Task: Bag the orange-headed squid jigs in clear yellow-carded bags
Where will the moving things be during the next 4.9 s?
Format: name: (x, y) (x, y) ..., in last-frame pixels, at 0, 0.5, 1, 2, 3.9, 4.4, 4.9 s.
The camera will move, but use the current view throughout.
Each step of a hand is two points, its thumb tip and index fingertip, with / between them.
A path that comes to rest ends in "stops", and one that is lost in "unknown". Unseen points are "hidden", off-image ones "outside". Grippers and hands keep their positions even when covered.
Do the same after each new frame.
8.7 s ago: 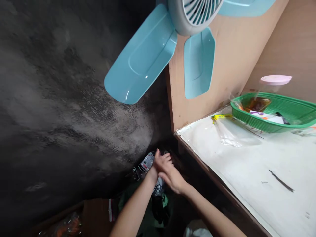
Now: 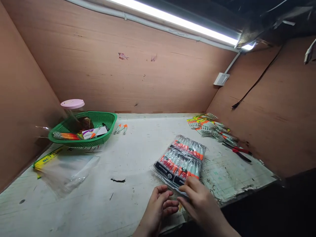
large clear bag of squid jig packets: (181, 163) (184, 165) (182, 163) (184, 148) hidden (182, 170) (181, 154)
black-topped squid jig packet: hidden hidden hidden hidden hidden (165, 172) (163, 164)
left hand: (170, 190)/(167, 188) (168, 182)/(161, 181) (172, 181)/(169, 187) (157, 176)/(157, 177) unknown
right hand: (182, 192)/(183, 195) (174, 182)/(170, 188) (174, 183)/(171, 188) (168, 169)/(164, 167) unknown

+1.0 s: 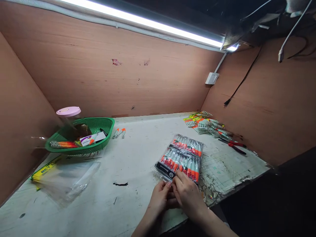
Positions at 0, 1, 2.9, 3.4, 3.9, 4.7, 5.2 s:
large clear bag of squid jig packets: (181, 160) (183, 145) hidden (183, 167) (180, 152) stops
black-topped squid jig packet: hidden hidden hidden (166, 171) (164, 163) (166, 169) (163, 159)
left hand: (173, 178)/(171, 185) (159, 175)/(159, 177) unknown
right hand: (175, 180)/(173, 186) (169, 167)/(165, 166) unknown

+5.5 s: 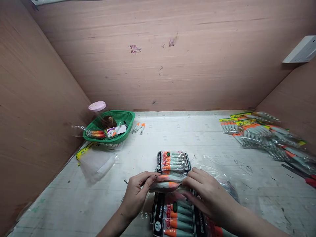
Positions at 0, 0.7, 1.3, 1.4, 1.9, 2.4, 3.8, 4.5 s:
black-topped squid jig packet: (167, 182) (172, 161) (169, 125) (170, 124) (174, 122) (149, 108) hidden hidden
left hand: (155, 176)/(161, 177) (158, 143)/(158, 154) (162, 124)/(166, 129) (164, 122)/(164, 125) (169, 118)/(165, 117) (154, 107)/(151, 106) (155, 134)/(156, 139) (155, 141)/(156, 143)
right hand: (185, 187)/(184, 191) (188, 150)/(189, 154) (188, 113)/(185, 114) (185, 115)/(183, 117) (184, 119)/(183, 119) (176, 135)/(176, 134) (184, 154)/(181, 141) (184, 149)/(185, 154)

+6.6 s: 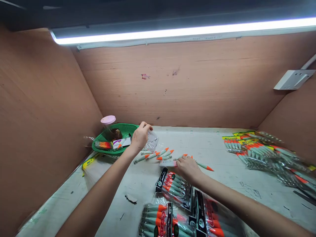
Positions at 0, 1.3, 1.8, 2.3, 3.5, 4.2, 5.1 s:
black-topped squid jig packet: (151, 140) (156, 172) (170, 162) (145, 229) (121, 206) (155, 173) hidden
black-topped squid jig packet: (170, 164) (185, 154) (179, 142) (180, 138) hidden hidden hidden
black-topped squid jig packet: hidden hidden hidden hidden (151, 198) (163, 154) (161, 141)
left hand: (145, 132)/(153, 130) (172, 154)/(172, 151) (171, 149)/(168, 148) (161, 210)/(166, 216) (144, 183)/(136, 177) (156, 149)/(155, 156) unknown
right hand: (178, 167)/(177, 169) (193, 139)/(188, 143) (171, 133)/(173, 129) (183, 141)/(181, 141) (167, 204)/(174, 199) (186, 149)/(190, 154) (167, 140)/(170, 145)

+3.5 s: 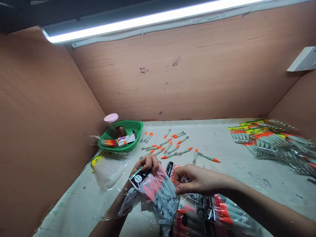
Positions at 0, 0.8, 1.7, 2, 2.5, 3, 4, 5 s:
black-topped squid jig packet: (129, 199) (161, 167) hidden hidden hidden hidden hidden hidden
black-topped squid jig packet: (158, 191) (167, 148) (165, 136) (155, 131) (155, 179) hidden hidden hidden
black-topped squid jig packet: hidden (182, 179) (182, 179) (182, 179) (181, 177) (181, 177) (168, 139) (150, 165)
left hand: (150, 177)/(142, 172) (160, 144)/(159, 151) unknown
right hand: (174, 196)/(181, 191) (191, 142)/(195, 146) (171, 134)/(174, 139) (177, 142)/(178, 140) (182, 181)/(185, 173) (189, 167)/(187, 171) (187, 134)/(187, 138) (185, 169)/(185, 167)

